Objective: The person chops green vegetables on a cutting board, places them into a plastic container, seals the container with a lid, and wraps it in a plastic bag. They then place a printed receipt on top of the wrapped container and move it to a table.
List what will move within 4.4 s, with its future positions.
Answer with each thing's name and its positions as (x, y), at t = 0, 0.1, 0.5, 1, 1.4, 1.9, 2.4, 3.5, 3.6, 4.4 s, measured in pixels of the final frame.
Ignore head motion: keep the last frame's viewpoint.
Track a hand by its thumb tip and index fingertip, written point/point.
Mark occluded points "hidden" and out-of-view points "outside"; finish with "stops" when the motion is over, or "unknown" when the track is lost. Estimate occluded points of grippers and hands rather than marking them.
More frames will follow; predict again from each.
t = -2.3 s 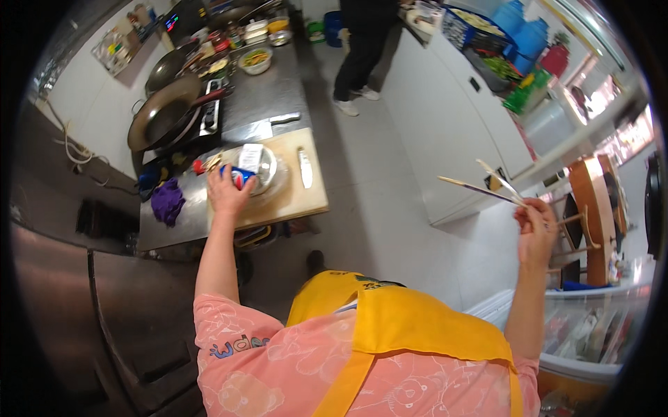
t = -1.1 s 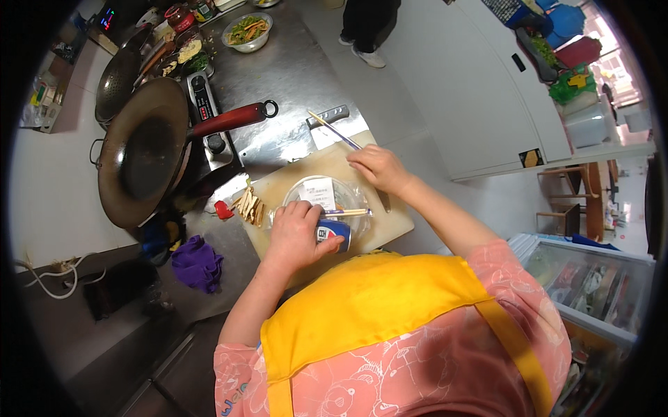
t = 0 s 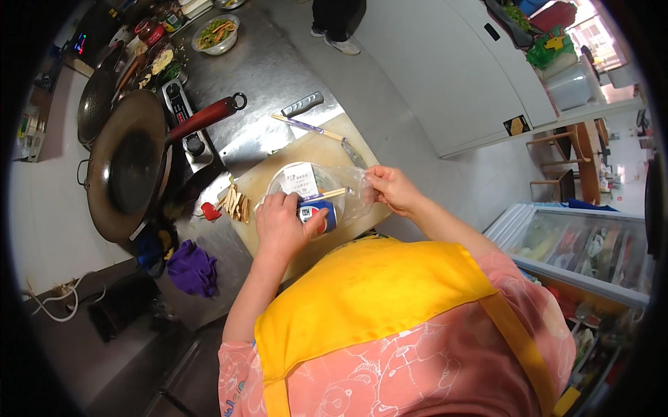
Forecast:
blue Pepsi can: (315, 216) (316, 215) (319, 213) (302, 224) (303, 223) (304, 220) (304, 214) stops
clear plastic bag with lidded food container: (315, 194) (313, 194) (294, 201) (290, 203) (290, 200) (293, 199) (290, 196) (294, 190) (294, 186) (298, 195)
wrapped disposable chopsticks: (322, 195) (320, 196) (317, 196) (281, 210) (281, 208) (282, 211) (287, 210) hidden hidden hidden
left hand: (322, 213)/(296, 201) (321, 210)/(296, 199) (316, 201)/(299, 203) (252, 207)/(252, 212) (263, 213)/(264, 223) (255, 223)/(255, 225) (299, 226)/(310, 221) (311, 220)/(306, 190) (310, 212)/(308, 193) (283, 188)/(294, 188)
right hand: (365, 174)/(360, 179) (358, 172)/(353, 178) (328, 181)/(323, 184) (319, 233)/(302, 190) (321, 235)/(302, 193) (318, 236)/(309, 194) (317, 231)/(308, 197) (308, 219)/(289, 203) (299, 215)/(279, 203) (308, 194)/(309, 188)

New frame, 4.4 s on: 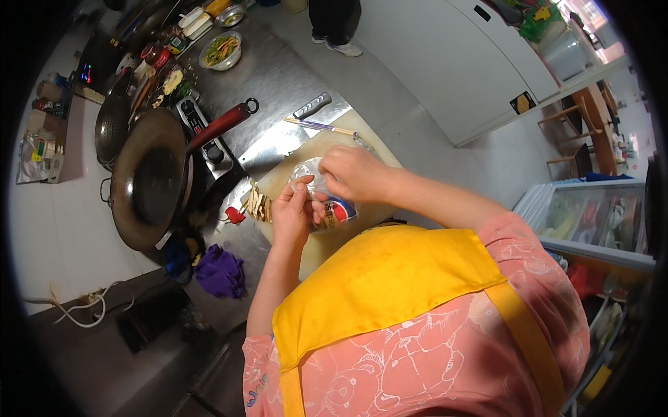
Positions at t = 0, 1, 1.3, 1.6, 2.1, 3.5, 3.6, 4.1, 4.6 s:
left hand: (302, 183)/(312, 182) (311, 196)/(313, 191) (319, 209)/(317, 216) (323, 214)/(316, 222) (308, 191)/(308, 193) (321, 210)/(317, 215) (323, 212)/(321, 216) (309, 196)/(311, 197) (314, 193)/(315, 193)
right hand: (326, 185)/(325, 179) (307, 183)/(304, 182) (311, 164)/(312, 166) (310, 164)/(310, 163) (310, 179)/(301, 177) (313, 163)/(298, 148) (313, 161)/(301, 144) (317, 174)/(292, 156) (317, 193)/(299, 182)

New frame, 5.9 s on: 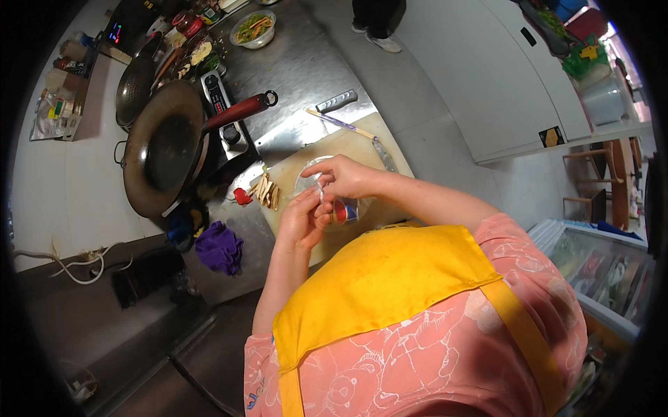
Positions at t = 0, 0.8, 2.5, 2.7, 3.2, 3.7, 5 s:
blue Pepsi can: (341, 211) (341, 211) (341, 211) (334, 219) (245, 263) (229, 258) hidden
clear plastic bag with lidded food container: (324, 190) (324, 187) (318, 185) (327, 196) (258, 239) (244, 246) hidden
wrapped disposable chopsticks: (305, 195) (305, 195) (305, 195) (353, 193) (276, 239) (254, 249) hidden
left hand: (315, 192)/(322, 183) (307, 199)/(313, 197) (336, 194)/(331, 195) (326, 196)/(335, 202) (223, 253)/(240, 252) (212, 246)/(223, 251) (527, 253)/(531, 234)
right hand: (322, 196)/(303, 177) (337, 182)/(338, 177) (338, 187)/(336, 183) (371, 165)/(373, 164) (373, 191)/(376, 193) (353, 212)/(356, 214) (599, 374)/(592, 370)

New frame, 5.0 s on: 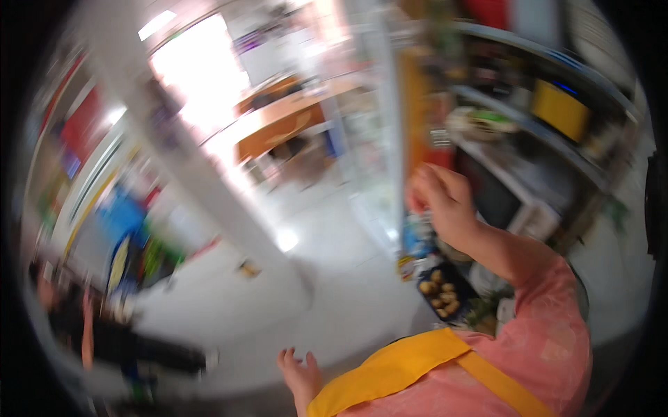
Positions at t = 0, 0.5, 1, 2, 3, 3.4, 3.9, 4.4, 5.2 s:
empty clear plastic bag: hidden hidden hidden hidden hidden hidden (604, 193) (447, 270) (276, 374)
left hand: (310, 356)/(293, 351) (368, 282)/(357, 268) (406, 288)/(394, 277) (500, 262)/(494, 245) (497, 269)/(490, 254) (500, 271)/(494, 255) (564, 267)/(556, 238) (443, 251)/(450, 253) (211, 381)/(222, 382)

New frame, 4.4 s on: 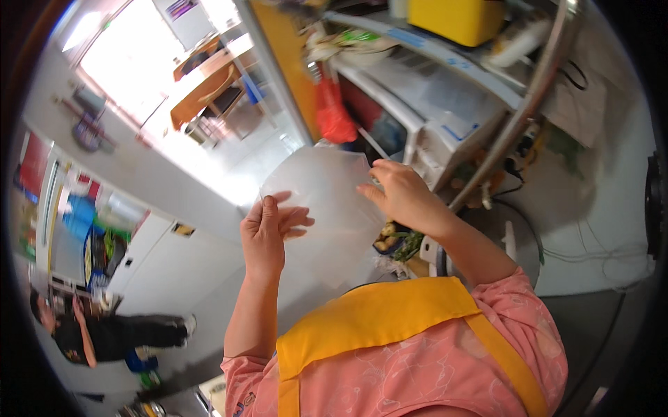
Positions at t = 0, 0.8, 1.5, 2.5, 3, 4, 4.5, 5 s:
empty clear plastic bag: (326, 208) (205, 330) (187, 346) (180, 329) (177, 349) (195, 369) (194, 373) (169, 390)
left hand: (267, 198)/(287, 197) (163, 342)/(172, 341) (173, 333)/(176, 336) (161, 340)/(162, 343) (161, 361)/(164, 364) (219, 397)/(223, 397) (196, 393)/(192, 394) outside
right hand: (358, 193)/(375, 187) (180, 311)/(187, 310) (171, 333)/(175, 329) (161, 330)/(164, 333) (154, 345)/(164, 350) (154, 352)/(161, 349) (178, 362)/(176, 355) (142, 351)/(141, 355)

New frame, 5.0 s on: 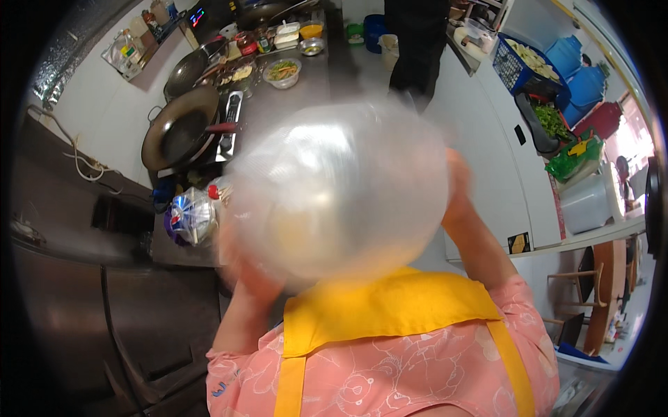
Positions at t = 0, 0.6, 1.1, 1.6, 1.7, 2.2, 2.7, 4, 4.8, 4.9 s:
empty clear plastic bag: (336, 188) (278, 228) (268, 223) (265, 226) (268, 224) (282, 223) (313, 202) hidden hidden hidden
clear round plastic lid: hidden hidden hidden hidden hidden hidden (622, 182) (574, 178) (536, 168) (534, 168)
left hand: (267, 217)/(270, 192) (228, 244)/(228, 243) (236, 230)/(231, 224) (232, 227)/(231, 227) (238, 227)/(230, 226) (268, 247)/(255, 214) (283, 183)/(270, 171) (558, 160)/(558, 167) (522, 166)/(525, 169) (519, 167)/(522, 169)
right hand: (421, 165)/(416, 161) (330, 197)/(319, 184) (303, 209)/(297, 195) (315, 220)/(307, 205) (311, 222)/(304, 206) (311, 222)/(300, 205) (578, 168)/(578, 165) unknown

